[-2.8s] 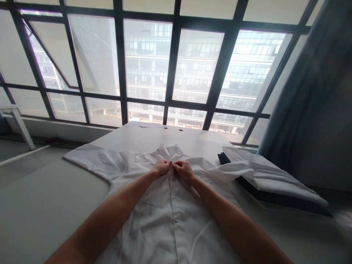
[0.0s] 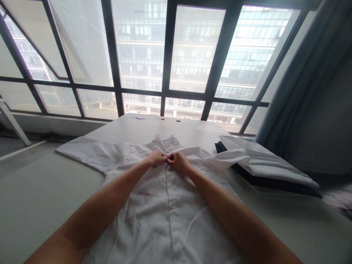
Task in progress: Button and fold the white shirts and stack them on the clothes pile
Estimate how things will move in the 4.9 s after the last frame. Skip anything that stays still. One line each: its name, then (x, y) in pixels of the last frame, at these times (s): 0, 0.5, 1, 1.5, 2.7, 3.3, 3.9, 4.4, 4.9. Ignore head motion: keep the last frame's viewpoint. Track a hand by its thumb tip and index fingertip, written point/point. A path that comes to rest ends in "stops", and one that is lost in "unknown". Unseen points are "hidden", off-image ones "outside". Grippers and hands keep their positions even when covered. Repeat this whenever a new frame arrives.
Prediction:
white button-up shirt: (168, 199) (168, 199) (169, 199) (169, 199) (171, 187) (170, 191) stops
left hand: (168, 160)/(162, 163) (166, 160)/(163, 162) (167, 157)/(164, 160) (167, 155)/(166, 155) (170, 147)/(166, 147) (169, 145)/(167, 149) stops
right hand: (167, 160)/(167, 162) (167, 159)/(167, 161) (167, 156)/(168, 159) (170, 156)/(171, 161) (168, 144)/(169, 146) (171, 148)/(170, 146) (169, 145)/(169, 150) (168, 147)/(170, 151) (166, 148)/(168, 151)

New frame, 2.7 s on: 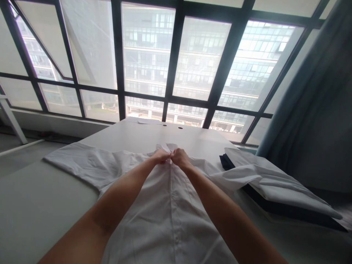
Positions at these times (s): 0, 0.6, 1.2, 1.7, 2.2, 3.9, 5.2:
white button-up shirt: (172, 204) (170, 209) (170, 210) stops

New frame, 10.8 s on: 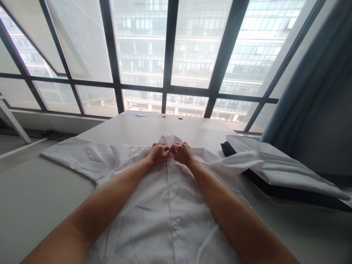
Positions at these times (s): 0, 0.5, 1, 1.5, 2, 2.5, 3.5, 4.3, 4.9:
left hand: (169, 151)/(171, 152) (169, 151)/(171, 152) (169, 152)/(171, 154) (169, 150)/(171, 150) (169, 149)/(171, 150) (171, 150)/(171, 151) (161, 139)/(162, 139) (162, 135)/(159, 139) (167, 135)/(165, 135)
right hand: (172, 149)/(172, 151) (173, 149)/(171, 150) (173, 150)/(171, 151) (172, 147)/(172, 148) (173, 147)/(172, 148) (173, 147)/(171, 148) (174, 143)/(172, 143) (160, 152)/(165, 154) (177, 138)/(180, 131)

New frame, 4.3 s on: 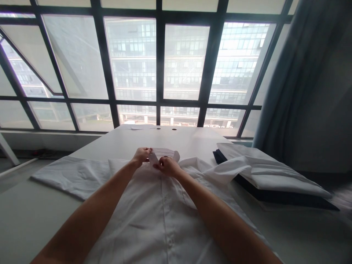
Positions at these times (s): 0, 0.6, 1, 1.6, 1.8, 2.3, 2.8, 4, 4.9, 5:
left hand: (156, 148)/(153, 152) (159, 148)/(158, 148) (156, 145)/(156, 148) (155, 155)/(154, 159) (158, 152)/(160, 152) (166, 163)/(167, 158) (176, 165)/(172, 167) (158, 157)/(158, 155) (152, 165)/(150, 168) (150, 169)/(150, 169)
right hand: (155, 165)/(159, 167) (170, 150)/(172, 143) (176, 151)/(174, 149) (177, 155)/(174, 150) (176, 155)/(178, 156) (174, 152)/(176, 153) (173, 151)/(176, 153) (173, 147)/(172, 154) (180, 144)/(182, 153) (180, 154)/(180, 155)

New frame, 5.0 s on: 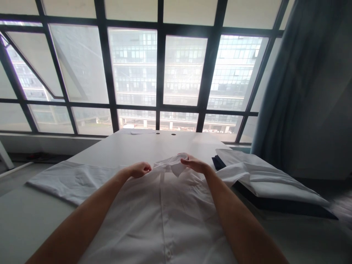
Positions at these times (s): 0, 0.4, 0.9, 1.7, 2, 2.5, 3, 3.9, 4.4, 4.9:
white button-up shirt: (162, 214) (164, 209) (164, 197) (167, 199) (167, 199) (167, 199) (167, 202) (168, 203) (169, 205) (166, 205)
left hand: (149, 175)/(149, 175) (138, 162)/(137, 162) (145, 145)/(145, 142) (151, 162)/(151, 158) (166, 181)/(169, 173) (107, 158)/(102, 159) (111, 145)/(107, 142) (135, 175)/(138, 167) (137, 172)/(136, 172) (138, 170)/(135, 171)
right hand: (179, 160)/(180, 161) (184, 168)/(183, 166) (187, 147)/(186, 145) (177, 161)/(181, 157) (170, 170)/(171, 165) (174, 180)/(177, 172) (174, 181)/(177, 173) (162, 165)/(161, 165) (212, 202)/(204, 202) (241, 217)/(235, 215)

